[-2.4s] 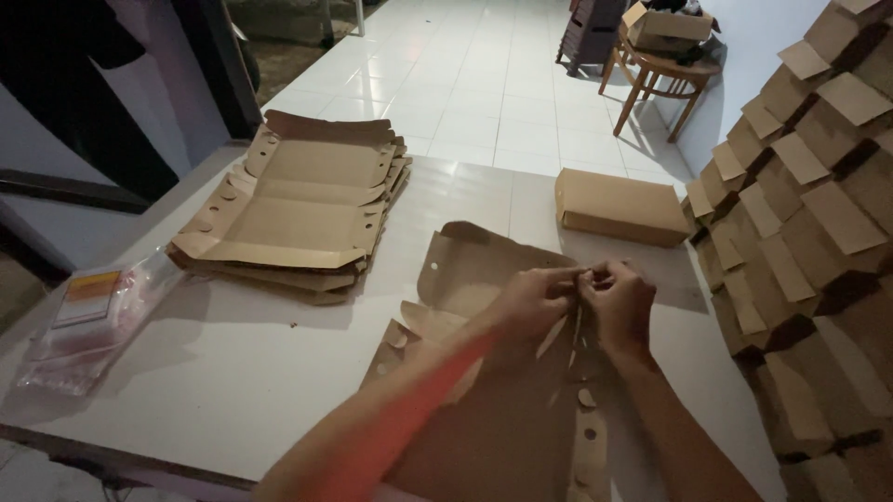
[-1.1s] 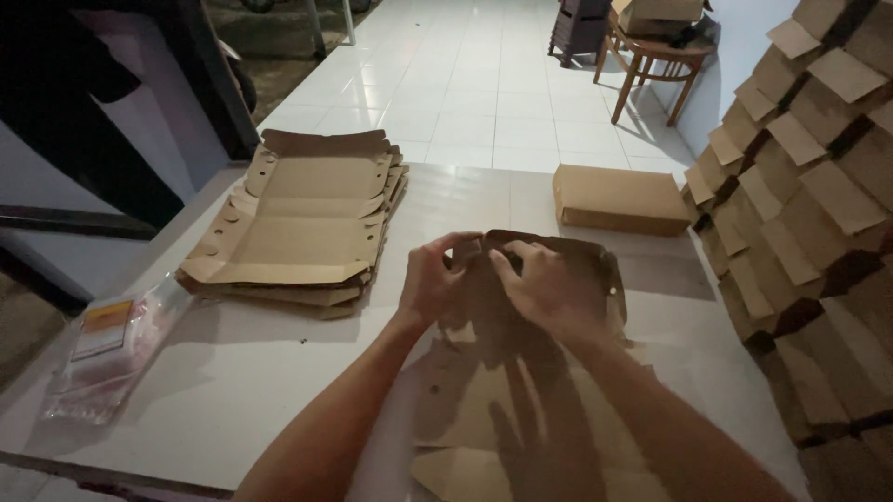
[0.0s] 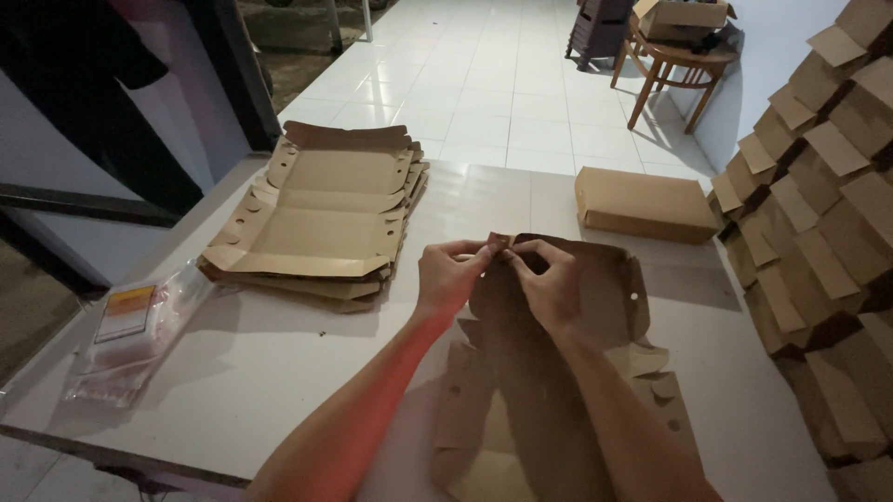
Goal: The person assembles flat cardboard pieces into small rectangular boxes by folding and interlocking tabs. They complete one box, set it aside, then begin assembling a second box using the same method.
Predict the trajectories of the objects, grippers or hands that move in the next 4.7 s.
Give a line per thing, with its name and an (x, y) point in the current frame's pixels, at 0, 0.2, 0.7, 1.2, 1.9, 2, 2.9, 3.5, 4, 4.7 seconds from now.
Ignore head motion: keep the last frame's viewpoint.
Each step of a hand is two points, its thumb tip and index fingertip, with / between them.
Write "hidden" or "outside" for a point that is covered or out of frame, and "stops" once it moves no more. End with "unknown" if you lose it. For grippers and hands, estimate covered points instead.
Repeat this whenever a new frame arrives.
left hand: (495, 249)/(493, 242) (497, 251)/(492, 244) (497, 245)/(493, 234) (498, 243)/(493, 239) (496, 244)/(491, 240) (497, 245)/(493, 240) (490, 250)/(492, 226) (499, 257)/(495, 242) (489, 261)/(490, 247) (471, 251)/(474, 242)
right hand: (507, 254)/(510, 248) (503, 254)/(508, 247) (508, 246)/(515, 236) (505, 254)/(508, 233) (511, 266)/(487, 237) (496, 260)/(495, 233) (500, 270)/(489, 242) (558, 232)/(540, 217) (623, 272)/(633, 281) (609, 283)/(624, 278)

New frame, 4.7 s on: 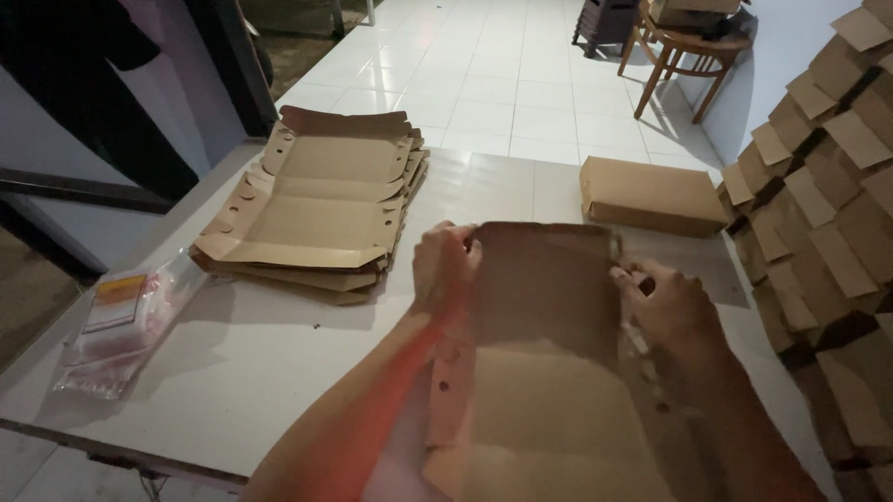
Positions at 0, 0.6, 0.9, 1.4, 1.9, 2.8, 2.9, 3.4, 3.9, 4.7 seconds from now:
brown cardboard box blank: (544, 363) (549, 352) (549, 331) (540, 307) (517, 296) (508, 300) (502, 296) (496, 296) (490, 282) (499, 277)
left hand: (475, 243)/(478, 234) (529, 264)/(514, 247) (574, 351)/(575, 328) (569, 341)/(582, 291) (570, 304)/(594, 260) (565, 283)/(572, 295) (571, 286)/(574, 293) (572, 281)/(562, 282) (557, 264)/(554, 257) (566, 266)/(565, 265)
right hand: (617, 277)/(632, 273) (615, 286)/(617, 278) (615, 275)/(618, 262) (612, 291)/(618, 275) (591, 289)/(590, 270) (595, 291)/(596, 291) (593, 290)/(592, 291) (585, 286)/(584, 292) (585, 272)/(583, 286) (590, 269)/(587, 274)

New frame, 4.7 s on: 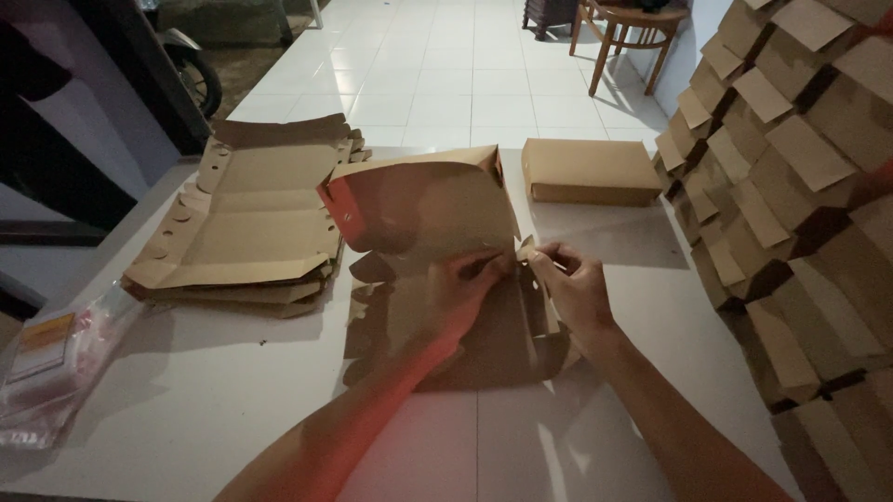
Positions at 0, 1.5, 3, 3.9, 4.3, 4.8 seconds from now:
brown cardboard box blank: (444, 272) (448, 271) (515, 241) (528, 244) (544, 247) (543, 254)
left hand: (503, 254)/(506, 252) (522, 268)/(531, 274) (435, 237)/(439, 228) (437, 253)/(444, 240) (438, 256)/(433, 237) (445, 254)/(442, 244)
right hand: (533, 253)/(531, 258) (532, 255)/(529, 261) (591, 245)/(599, 241) (451, 248)/(442, 237) (469, 246)/(476, 233) (465, 249)/(467, 261)

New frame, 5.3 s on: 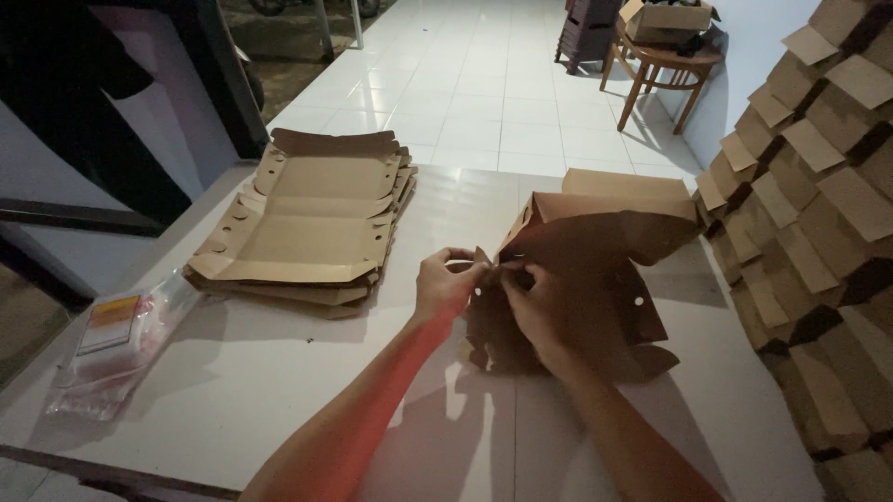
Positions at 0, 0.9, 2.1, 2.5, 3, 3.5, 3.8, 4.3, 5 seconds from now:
left hand: (489, 270)/(479, 259) (492, 262)/(485, 255) (495, 268)/(481, 257) (497, 266)/(485, 251) (501, 273)/(491, 256) (502, 268)/(489, 254) (500, 268)/(492, 254) (500, 273)/(503, 253) (493, 265)/(498, 247)
right hand: (504, 270)/(502, 276) (508, 264)/(509, 257) (506, 264)/(512, 261) (506, 265)/(502, 270) (508, 275)/(507, 286) (502, 265)/(506, 277) (509, 274)/(508, 281) (511, 271)/(511, 281) (506, 273)/(502, 274)

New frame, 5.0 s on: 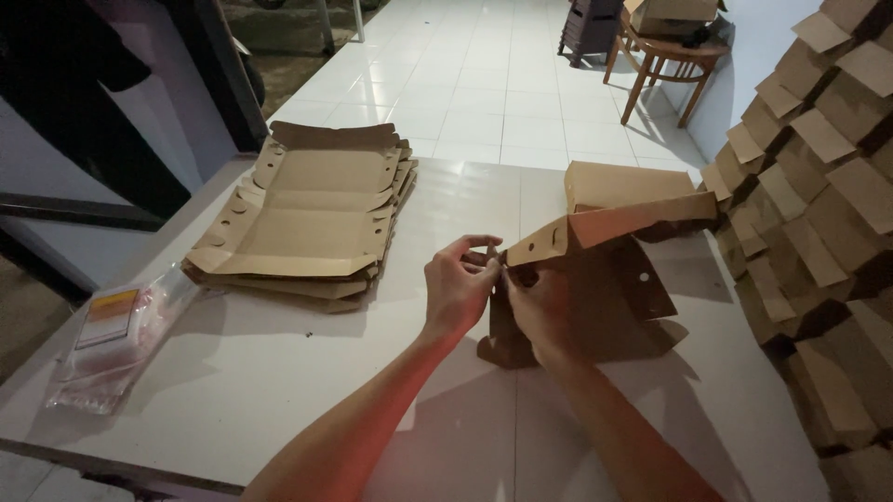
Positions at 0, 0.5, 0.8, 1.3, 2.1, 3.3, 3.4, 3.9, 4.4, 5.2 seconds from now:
right hand: (509, 270)/(505, 271) (508, 283)/(513, 262) (504, 273)/(502, 266) (497, 257)/(500, 260) (495, 270)/(503, 272) (495, 266)/(501, 258) (499, 264)/(504, 256) (501, 264)/(503, 261) (504, 276)/(501, 256) (524, 294)/(528, 286)

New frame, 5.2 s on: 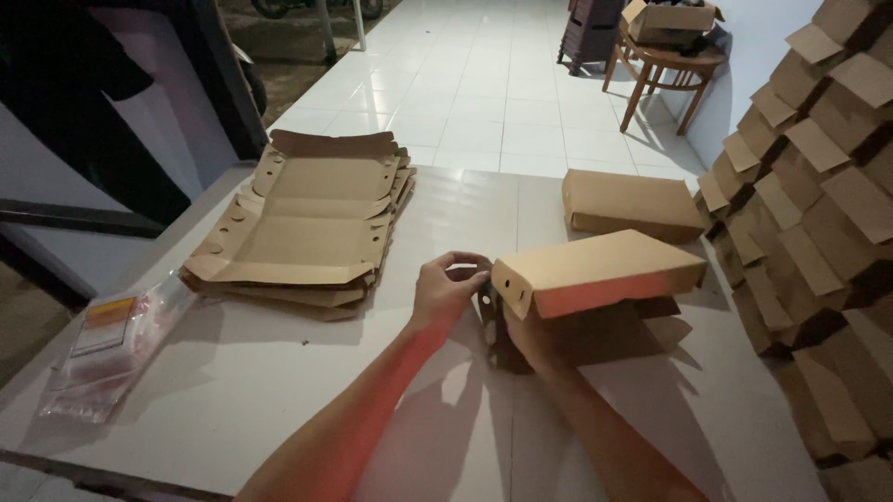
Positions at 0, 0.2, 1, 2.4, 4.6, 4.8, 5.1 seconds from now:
brown cardboard box blank: (589, 293) (588, 296) (594, 305) (595, 298) (600, 308) stops
left hand: (491, 277)/(486, 258) (497, 282)/(489, 268) (499, 280)/(490, 269) (498, 278)/(487, 269) (504, 288)/(499, 272) (509, 296)/(501, 277) (505, 280)/(492, 266)
right hand: (523, 301)/(528, 293) (508, 285)/(504, 283) (531, 320)/(553, 294) (498, 292)/(506, 283) (506, 307)/(514, 291) (523, 304)/(520, 294) (510, 298)/(531, 290)

